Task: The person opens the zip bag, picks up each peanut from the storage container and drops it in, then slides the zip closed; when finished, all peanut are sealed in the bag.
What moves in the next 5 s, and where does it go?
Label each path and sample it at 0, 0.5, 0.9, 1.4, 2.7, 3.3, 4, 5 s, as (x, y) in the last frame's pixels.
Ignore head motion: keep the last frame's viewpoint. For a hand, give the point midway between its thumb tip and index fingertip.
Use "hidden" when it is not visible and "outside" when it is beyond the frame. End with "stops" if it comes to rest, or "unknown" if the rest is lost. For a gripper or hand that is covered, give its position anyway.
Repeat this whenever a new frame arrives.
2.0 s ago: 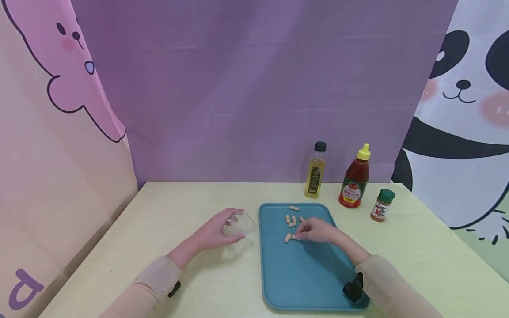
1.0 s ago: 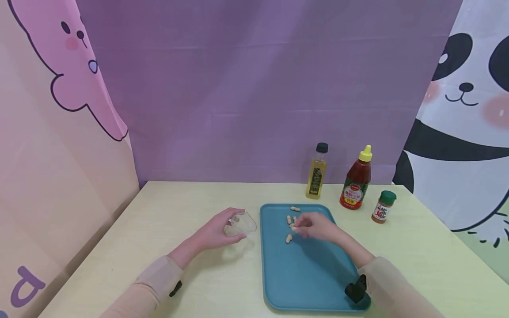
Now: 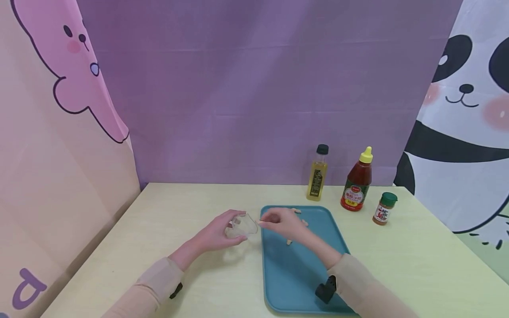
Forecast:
peanut in shell: (259, 223) (250, 228) hidden hidden hidden hidden hidden hidden
peanut in shell: (289, 241) (289, 241) (289, 241) (289, 241) (288, 241) (287, 244) (287, 238) (256, 226)
right hand: (269, 221) (261, 224) (264, 223) (280, 222) (297, 238) (296, 239) (297, 235) (266, 223)

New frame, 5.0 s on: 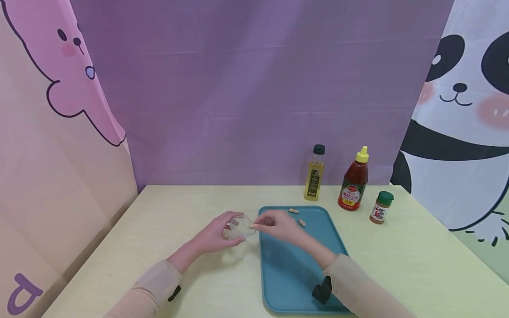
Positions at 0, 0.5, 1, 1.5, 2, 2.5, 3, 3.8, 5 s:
peanut in shell: (302, 223) (302, 223) (302, 223) (302, 223) (302, 223) (302, 223) (302, 224) (300, 226) (271, 224)
right hand: (263, 224) (259, 225) (263, 224) (280, 216) (296, 210) (305, 212) (308, 221) (309, 223) (280, 223)

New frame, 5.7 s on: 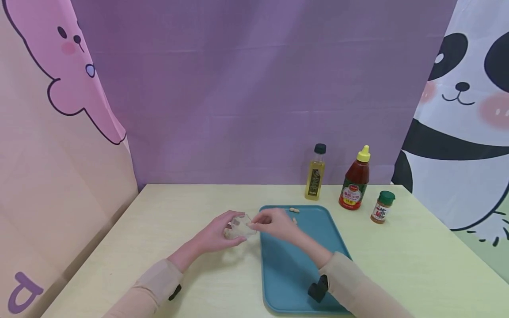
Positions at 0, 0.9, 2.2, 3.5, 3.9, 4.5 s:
right hand: (261, 223) (261, 223) (298, 201) (304, 209) (304, 212) (304, 214)

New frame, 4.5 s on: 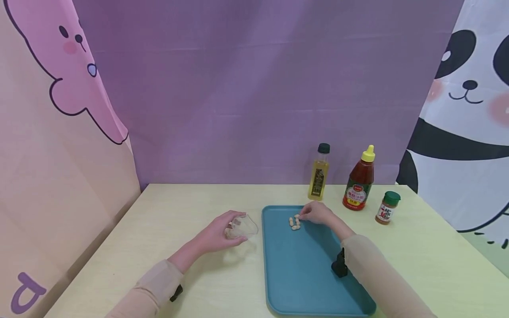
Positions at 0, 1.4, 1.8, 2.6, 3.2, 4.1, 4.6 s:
peanut in shell: (297, 216) (265, 220) (254, 226) hidden hidden hidden hidden
right hand: (308, 215) (275, 219) (264, 224) (265, 223) (289, 213) (303, 224) (303, 228)

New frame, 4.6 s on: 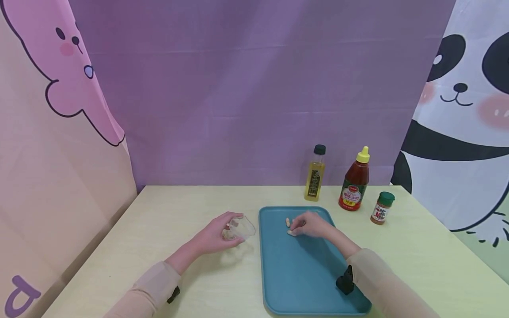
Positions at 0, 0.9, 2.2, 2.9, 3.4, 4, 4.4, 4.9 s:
peanut in shell: (291, 233) (295, 244) (275, 230) (250, 228) (247, 230) hidden hidden hidden
right hand: (299, 228) (298, 233) (284, 229) (260, 226) (259, 225) (278, 215) (294, 210) (299, 214)

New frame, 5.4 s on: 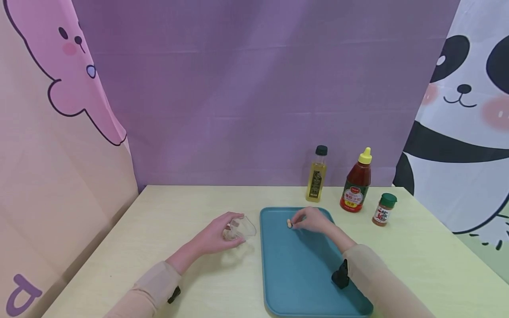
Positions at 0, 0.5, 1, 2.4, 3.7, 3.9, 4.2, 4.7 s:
peanut in shell: (295, 226) (293, 228) (293, 230) (259, 225) hidden hidden hidden hidden
right hand: (301, 222) (300, 222) (303, 226) (269, 223) (279, 213) (289, 213) (293, 216) (294, 224)

